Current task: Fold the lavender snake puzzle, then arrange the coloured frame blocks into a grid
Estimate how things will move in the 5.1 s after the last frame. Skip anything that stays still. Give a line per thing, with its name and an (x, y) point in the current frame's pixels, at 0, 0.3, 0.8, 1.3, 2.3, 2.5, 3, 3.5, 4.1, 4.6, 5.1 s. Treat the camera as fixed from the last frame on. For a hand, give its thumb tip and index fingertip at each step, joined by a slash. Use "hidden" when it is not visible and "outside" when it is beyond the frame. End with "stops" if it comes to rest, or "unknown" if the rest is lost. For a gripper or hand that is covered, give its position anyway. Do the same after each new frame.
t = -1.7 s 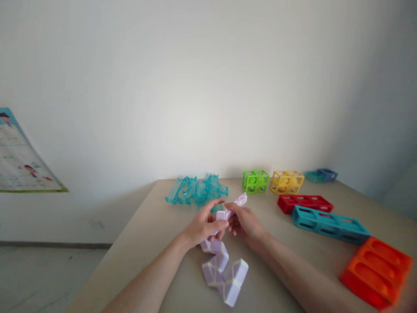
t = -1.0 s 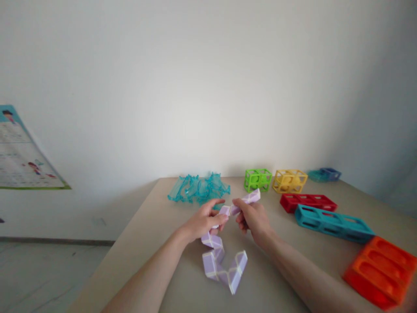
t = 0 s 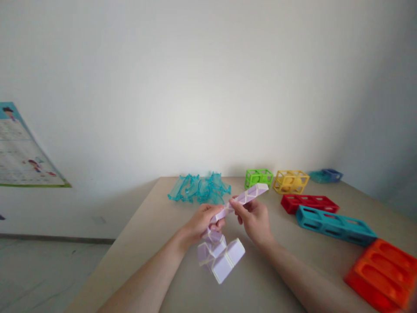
lavender snake puzzle: (217, 232) (219, 234) (220, 237) (219, 231) (226, 219) (226, 219) (240, 213) (241, 206) (241, 207) (235, 204) (230, 215)
left hand: (225, 206)/(221, 223) (225, 207)/(227, 220) (232, 215)/(237, 214) (227, 211)/(227, 218) (221, 200)/(225, 211) (221, 199)/(223, 211) (220, 199)/(226, 199) (221, 202)/(228, 198) (223, 203)/(227, 209) (232, 216)/(229, 197) (229, 219)/(235, 199)
right hand: (231, 199)/(232, 201) (234, 199)/(234, 202) (238, 194)/(240, 210) (243, 193)/(244, 203) (228, 211)/(231, 205) (230, 214)/(231, 206) (235, 212)/(236, 206) (235, 209)/(231, 201) (231, 209)/(228, 205) (237, 196)/(236, 206) unknown

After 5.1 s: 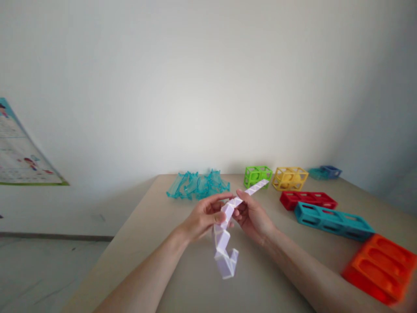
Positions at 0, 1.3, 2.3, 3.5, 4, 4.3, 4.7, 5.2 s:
lavender snake puzzle: (229, 211) (248, 192) (264, 202) (264, 187) (279, 192) (263, 188) (271, 187) (276, 190)
left hand: (228, 216)/(234, 195) (225, 202)/(224, 208) (222, 203)/(222, 211) (230, 222)/(230, 195) (230, 216)/(227, 192) (221, 212)/(227, 190) (220, 198)/(224, 194) (220, 198)/(223, 203)

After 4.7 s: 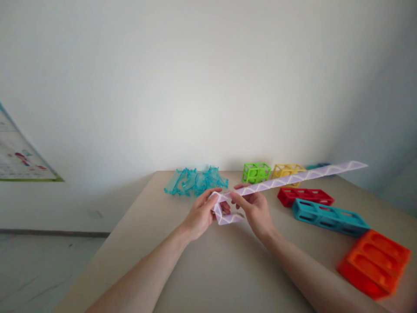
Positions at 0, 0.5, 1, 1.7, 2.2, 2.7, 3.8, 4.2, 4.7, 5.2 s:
lavender snake puzzle: (270, 183) (275, 187) (263, 191) (289, 210) (283, 225) (285, 178) (275, 184) (288, 196) (286, 181) (291, 199)
left hand: (218, 195)/(222, 191) (218, 194)/(221, 200) (216, 197)/(221, 193) (213, 190)/(217, 192) (220, 193)/(225, 201) (233, 215)/(230, 214) (222, 203)/(239, 214) (203, 194)/(227, 194) (220, 204)/(219, 216) (214, 202)/(213, 206)
right hand: (231, 192)/(234, 192) (231, 192)/(232, 194) (236, 189)/(234, 193) (237, 193)/(232, 190) (228, 201)/(226, 194) (237, 193)/(241, 207) (249, 184)/(240, 197) (252, 185)/(247, 192) (239, 194)/(236, 204) (229, 200)/(227, 204)

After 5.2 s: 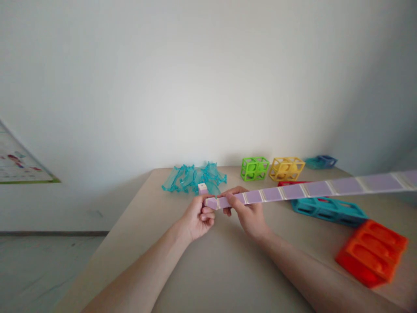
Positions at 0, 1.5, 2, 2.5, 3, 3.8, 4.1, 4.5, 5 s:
lavender snake puzzle: (290, 192) (296, 202) (298, 189) (294, 179) (272, 182) (300, 190) (257, 172) (249, 164) (235, 153)
left hand: (213, 197)/(212, 202) (217, 194)/(224, 204) (221, 196)/(225, 208) (229, 202)/(230, 219) (215, 189)/(228, 218) (213, 190)/(227, 205) (224, 202)/(241, 236) (237, 218)/(239, 227) (240, 215)/(237, 217)
right hand: (227, 195)/(226, 199) (235, 189)/(232, 193) (239, 185)/(235, 192) (240, 184)/(237, 192) (238, 183)/(232, 192) (231, 188)/(231, 187) (242, 182)/(235, 182) (231, 189)/(228, 183) (235, 183)/(232, 187)

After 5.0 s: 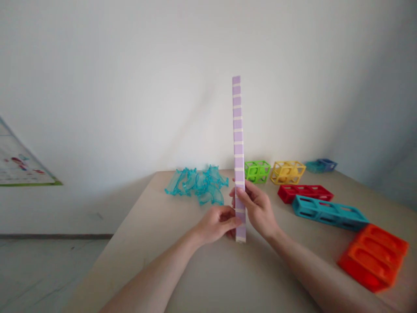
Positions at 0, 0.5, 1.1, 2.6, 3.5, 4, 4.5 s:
lavender snake puzzle: (238, 158) (211, 148) (202, 163) (208, 164) stops
red frame block: (306, 192) (306, 192) (306, 192) (283, 192) (250, 203) (236, 202) (236, 204)
teal frame block: (329, 213) (329, 213) hidden (303, 205) (271, 203) (260, 203) (261, 204)
orange frame block: (374, 256) (374, 256) (374, 256) (374, 256) (283, 207) (269, 207) (264, 210)
left hand: (243, 219)/(240, 221) (242, 221)/(240, 227) (240, 222)/(240, 228) (234, 211)/(235, 218) (236, 214)/(231, 192) (236, 217)/(225, 194) (233, 213)/(225, 197)
right hand: (238, 187)/(235, 191) (230, 148)/(226, 147) (224, 154)/(223, 157) (254, 210)/(248, 204) (265, 191)/(271, 190) (253, 215)/(249, 198) (280, 178)/(278, 179)

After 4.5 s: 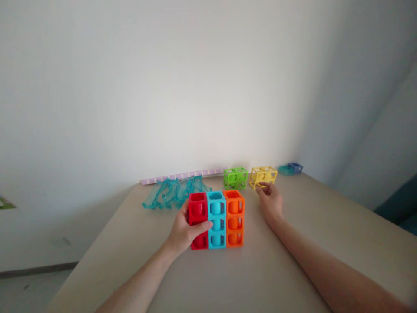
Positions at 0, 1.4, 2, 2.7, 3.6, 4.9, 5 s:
red frame block: (199, 221) (201, 225) (221, 266) (226, 296) (177, 268) stops
teal frame block: (217, 220) (220, 224) (237, 252) (234, 271) (199, 264) stops
orange frame block: (235, 219) (238, 224) (253, 242) (240, 247) (221, 261) (221, 264) (221, 264)
green frame block: (235, 178) (236, 182) (238, 184) (238, 183) (234, 190) (200, 225) (197, 220)
yellow frame block: (263, 177) (256, 175) (256, 175) (256, 174) (258, 183) (188, 188) (185, 185)
left hand: (212, 223)/(205, 207) (211, 222)/(201, 195) (216, 230)/(202, 242) (215, 248)/(222, 225) (200, 229)/(210, 226) (185, 195)/(183, 184) (181, 192)/(181, 185)
right hand: (255, 184)/(255, 184) (247, 180)/(248, 181) (248, 181)/(249, 181) (248, 180)/(249, 180) (245, 188)/(247, 192) (208, 204)/(201, 205) (214, 199)/(204, 200)

